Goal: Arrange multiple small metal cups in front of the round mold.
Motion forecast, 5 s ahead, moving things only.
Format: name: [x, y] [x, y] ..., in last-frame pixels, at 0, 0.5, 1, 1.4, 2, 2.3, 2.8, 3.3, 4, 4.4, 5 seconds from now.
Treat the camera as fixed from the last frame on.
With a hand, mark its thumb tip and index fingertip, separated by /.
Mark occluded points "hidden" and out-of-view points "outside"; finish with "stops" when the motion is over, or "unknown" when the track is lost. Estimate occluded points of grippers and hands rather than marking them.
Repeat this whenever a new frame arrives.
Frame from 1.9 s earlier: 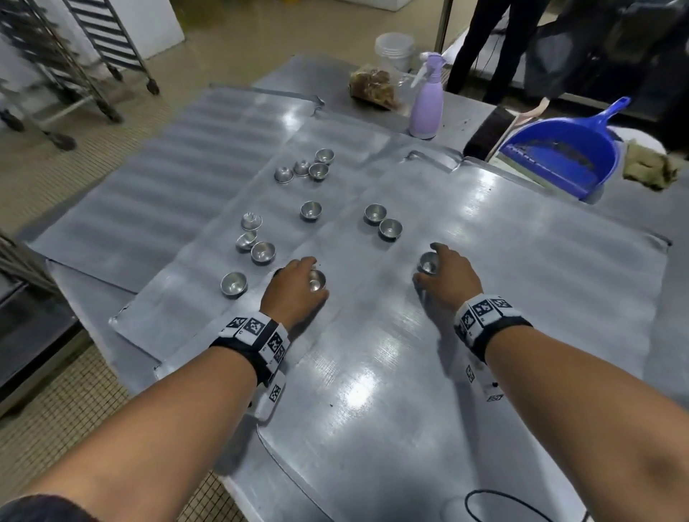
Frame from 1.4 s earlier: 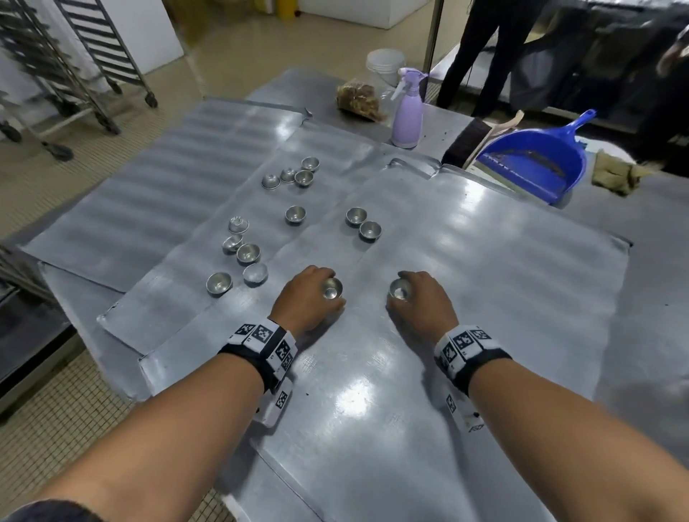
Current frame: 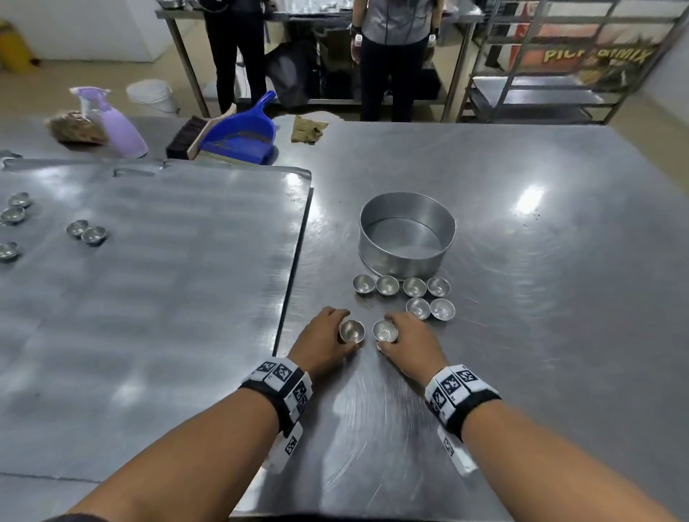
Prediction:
small metal cup: [351, 332] [357, 315] [363, 306] stops
small metal cup: [385, 332] [386, 316] [389, 306] stops
small metal cup: outside outside outside outside outside outside outside outside outside outside [159, 316]
small metal cup: outside outside outside outside outside outside outside outside outside [19, 306] [220, 312]
left hand: [360, 341]/[348, 311] [366, 322]/[355, 320] [369, 310]/[365, 304] [372, 309]/[366, 302] [353, 317]/[343, 289] [240, 318]/[229, 300] outside outside outside outside [167, 328]/[175, 303]
right hand: [381, 343]/[385, 316] [384, 325]/[385, 307] [389, 314]/[389, 301] [390, 310]/[389, 299] [373, 296]/[380, 290] [266, 292]/[275, 282] outside/[21, 316] outside outside outside/[17, 296] [204, 330]/[219, 300]

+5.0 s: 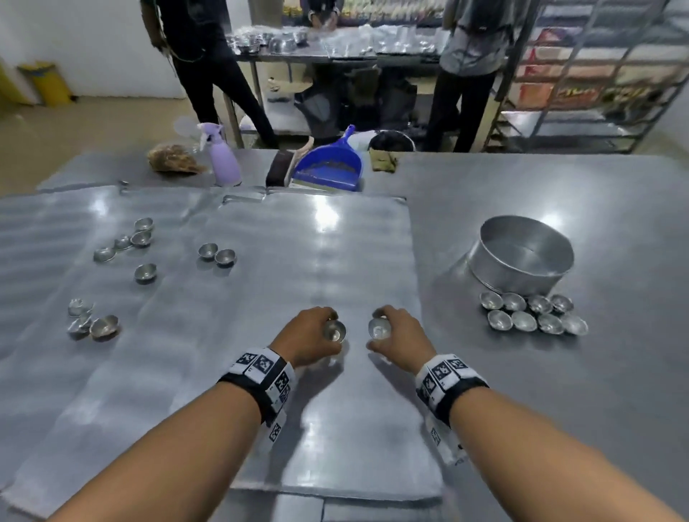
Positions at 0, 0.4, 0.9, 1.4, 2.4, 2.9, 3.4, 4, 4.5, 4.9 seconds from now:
small metal cup: [335, 332] [454, 344] [547, 358] [577, 347] [564, 346] stops
small metal cup: [379, 328] [497, 345] [571, 360] [592, 350] stops
small metal cup: [208, 252] [208, 252] [208, 252] [208, 252] [208, 252] [208, 252] [208, 252] [208, 252] [206, 247] [195, 261]
left hand: [340, 344]/[338, 320] [468, 360]/[460, 338] [572, 368]/[556, 363] [618, 354]/[589, 353] [601, 356]/[576, 348] [502, 329]/[477, 315] [284, 314]/[268, 312] [197, 269]/[190, 256] [204, 260]/[205, 254] [206, 266]/[193, 257]
right hand: [367, 346]/[373, 317] [490, 359]/[492, 331] [568, 374]/[566, 346] [593, 364]/[591, 345] [591, 363]/[588, 341] [527, 302]/[530, 294] [322, 291]/[327, 281] [231, 264]/[237, 255] [222, 264]/[223, 258] [217, 268]/[221, 248]

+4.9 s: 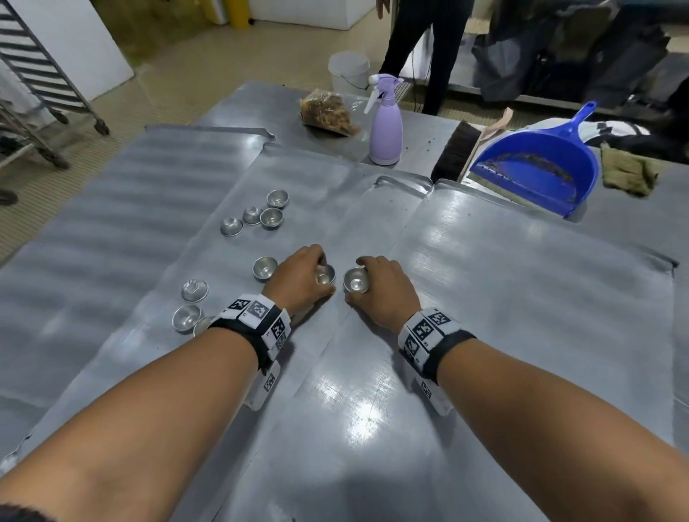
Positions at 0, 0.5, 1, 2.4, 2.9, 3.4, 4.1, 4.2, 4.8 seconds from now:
small metal cup: [323, 276] [349, 320] [560, 479] outside outside outside outside stops
small metal cup: [356, 281] [392, 336] outside outside outside outside outside outside outside
left hand: [334, 288]/[323, 269] [364, 346]/[354, 303] outside/[576, 466] outside outside outside outside outside outside
right hand: [347, 295]/[359, 264] [375, 358]/[390, 321] outside/[654, 505] outside outside outside outside outside outside

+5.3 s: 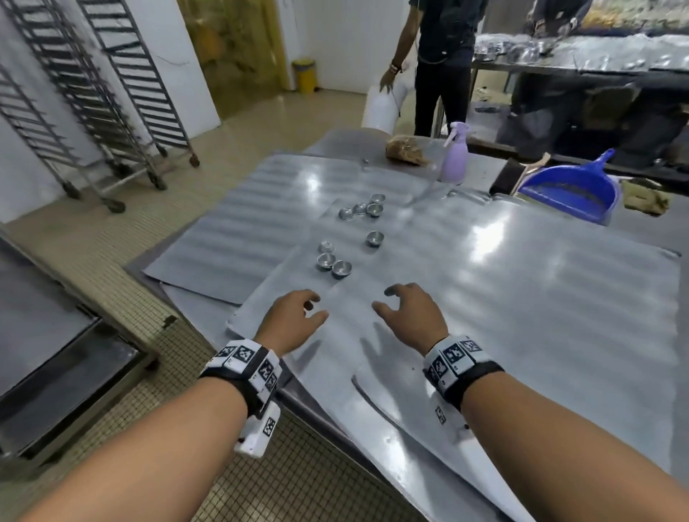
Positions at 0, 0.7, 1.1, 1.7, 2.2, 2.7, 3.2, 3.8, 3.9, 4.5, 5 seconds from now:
small metal cup: [326, 260] [326, 259] [327, 261] [326, 265] [408, 301] [619, 410] outside outside outside outside outside
small metal cup: [341, 269] [342, 267] [342, 266] [359, 268] [454, 313] outside outside outside outside outside outside
left hand: [327, 312]/[319, 300] [324, 273]/[325, 264] [329, 267]/[329, 250] [336, 274]/[328, 257] [417, 315]/[412, 289] [652, 442]/[632, 399] outside outside outside outside outside
right hand: [375, 302]/[386, 294] [335, 274]/[340, 266] [338, 270]/[344, 254] [350, 274]/[356, 267] [442, 322]/[449, 306] [681, 446]/[685, 422] outside outside outside outside outside

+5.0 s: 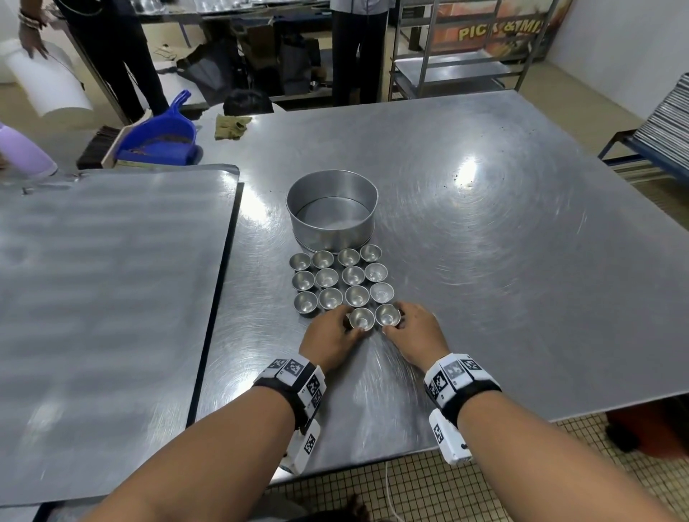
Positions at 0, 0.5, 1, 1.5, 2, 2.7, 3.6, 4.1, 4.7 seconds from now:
left hand: [364, 325]/[357, 311] [365, 326]/[358, 312] [336, 325]/[324, 309] [99, 349]/[91, 339] outside outside outside outside outside
right hand: [385, 326]/[387, 310] [387, 326]/[388, 313] [364, 305]/[370, 296] [125, 322]/[140, 310] outside outside outside outside outside

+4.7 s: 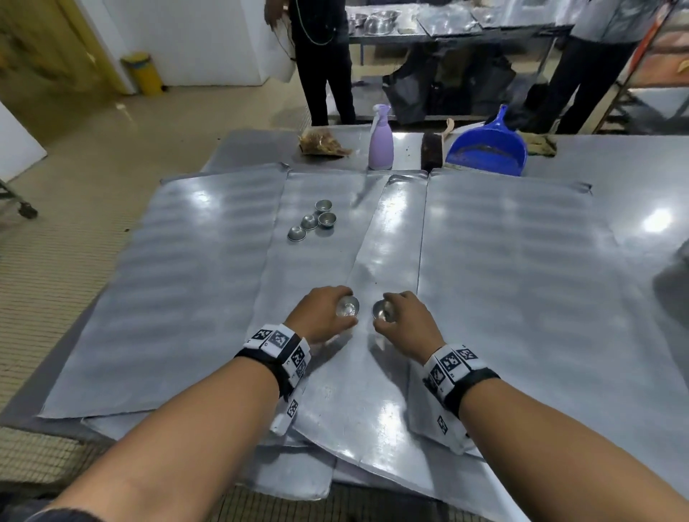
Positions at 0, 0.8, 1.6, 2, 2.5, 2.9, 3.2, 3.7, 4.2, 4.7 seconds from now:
small metal cup: [347, 307] [634, 371] outside outside outside outside outside outside outside hidden
small metal cup: [383, 311] outside outside outside outside outside outside outside outside hidden
left hand: [356, 318]/[351, 295] [648, 393]/[635, 363] outside outside outside outside outside outside outside outside
right hand: [376, 320]/[382, 295] [678, 409]/[684, 375] outside outside outside outside outside outside outside outside

